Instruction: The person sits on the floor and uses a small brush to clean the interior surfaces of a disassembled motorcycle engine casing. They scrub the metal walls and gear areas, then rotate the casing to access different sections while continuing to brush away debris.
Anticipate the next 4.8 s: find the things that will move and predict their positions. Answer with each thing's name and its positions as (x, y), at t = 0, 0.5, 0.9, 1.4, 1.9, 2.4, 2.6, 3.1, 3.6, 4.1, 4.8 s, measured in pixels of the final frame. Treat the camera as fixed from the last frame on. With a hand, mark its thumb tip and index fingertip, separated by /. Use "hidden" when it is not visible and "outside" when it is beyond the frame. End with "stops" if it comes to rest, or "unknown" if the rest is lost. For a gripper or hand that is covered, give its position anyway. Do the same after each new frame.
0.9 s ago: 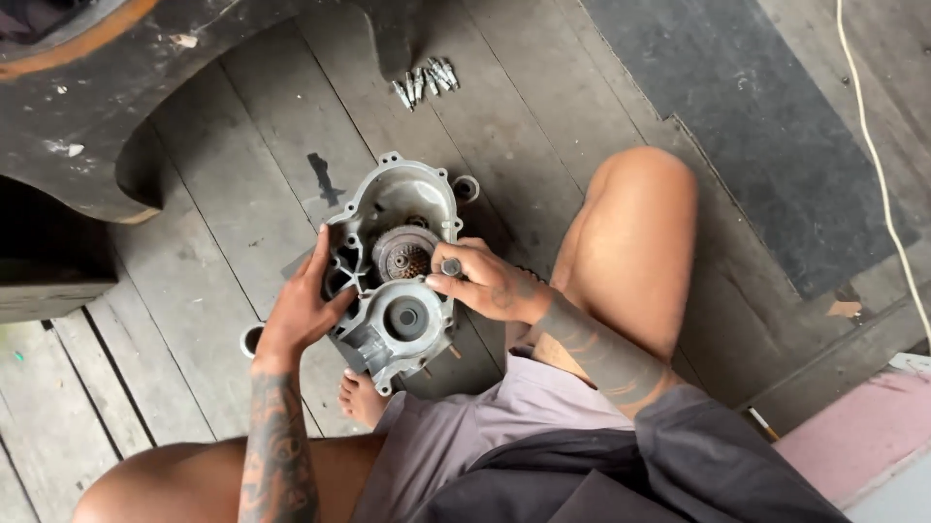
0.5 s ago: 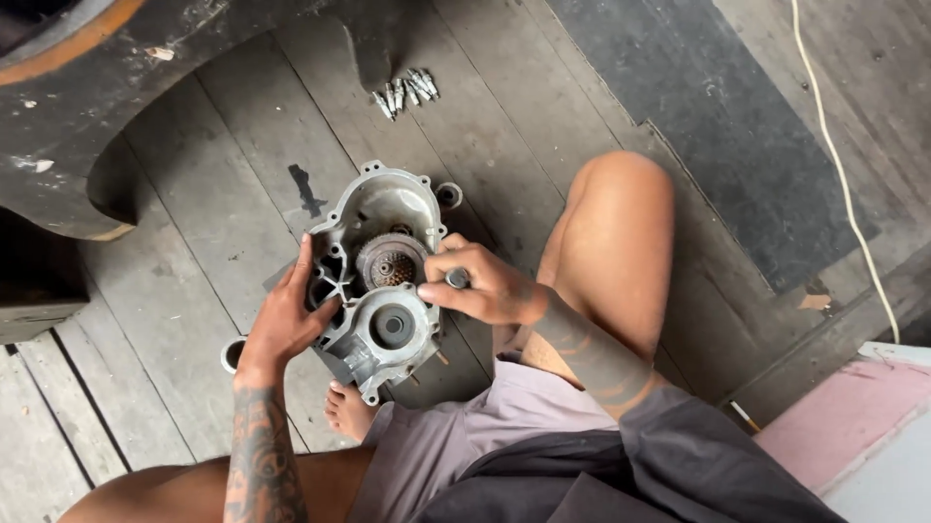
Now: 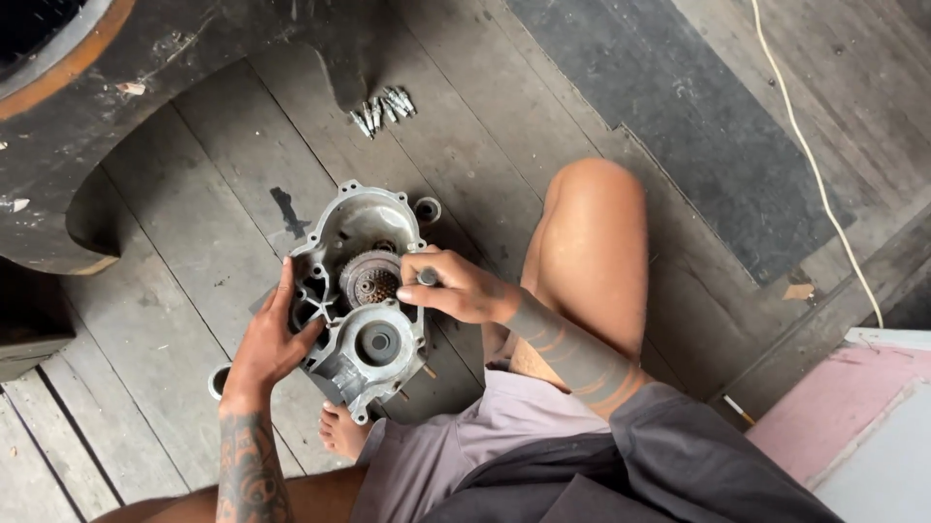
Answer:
small brush with gray metal handle: (425, 278) (419, 286) (427, 293) (422, 304) (426, 284) (436, 275) (435, 285) (470, 247) (438, 104) (417, 136) (382, 152)
left hand: (325, 325)/(291, 259) (323, 322)/(288, 257) (326, 322)/(290, 258) (325, 324)/(289, 258) (321, 326)/(285, 258) (319, 319)/(282, 252) (318, 314)/(280, 248) (309, 319)/(274, 248) (305, 327)/(271, 251) stops
right hand: (399, 294)/(427, 301) (401, 304)/(413, 310) (405, 306)/(418, 308) (401, 311)/(413, 300) (401, 298)/(409, 287) (407, 291)/(417, 286) (403, 292)/(415, 284) (479, 246)/(473, 235) (468, 76)/(467, 61) (421, 132)/(412, 107) (383, 176)/(370, 171)

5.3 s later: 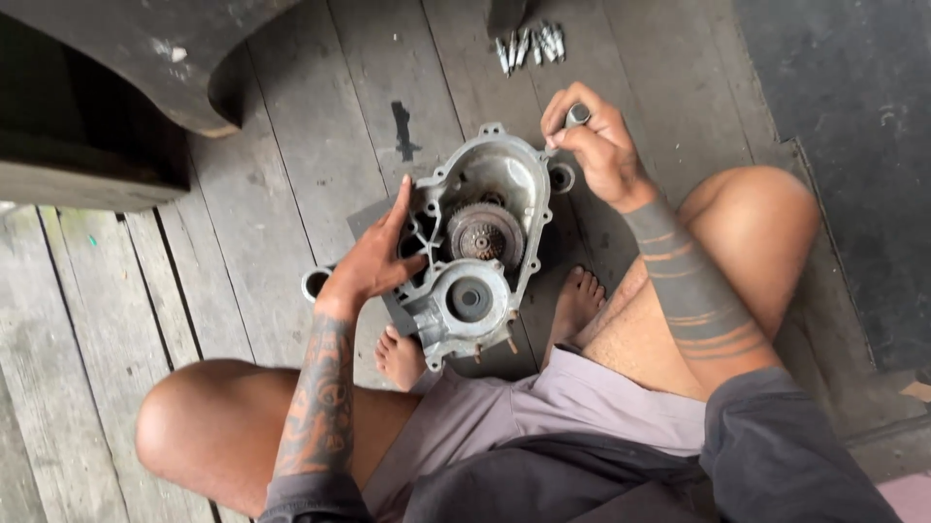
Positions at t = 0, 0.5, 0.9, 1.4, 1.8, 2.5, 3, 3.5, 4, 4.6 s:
small brush with gray metal handle: (573, 119) (552, 121) (563, 113) (553, 145) (540, 126) (553, 137) (536, 143) (541, 137) (573, 109) (593, 118)
right hand: (568, 137)/(561, 129) (545, 131)/(541, 105) (543, 127)/(541, 108) (525, 151)/(531, 153) (532, 142)/(533, 126) (533, 152)/(548, 132) (520, 157)/(526, 138) (522, 147)/(533, 127) (559, 114)/(573, 99) (572, 116)/(601, 95)

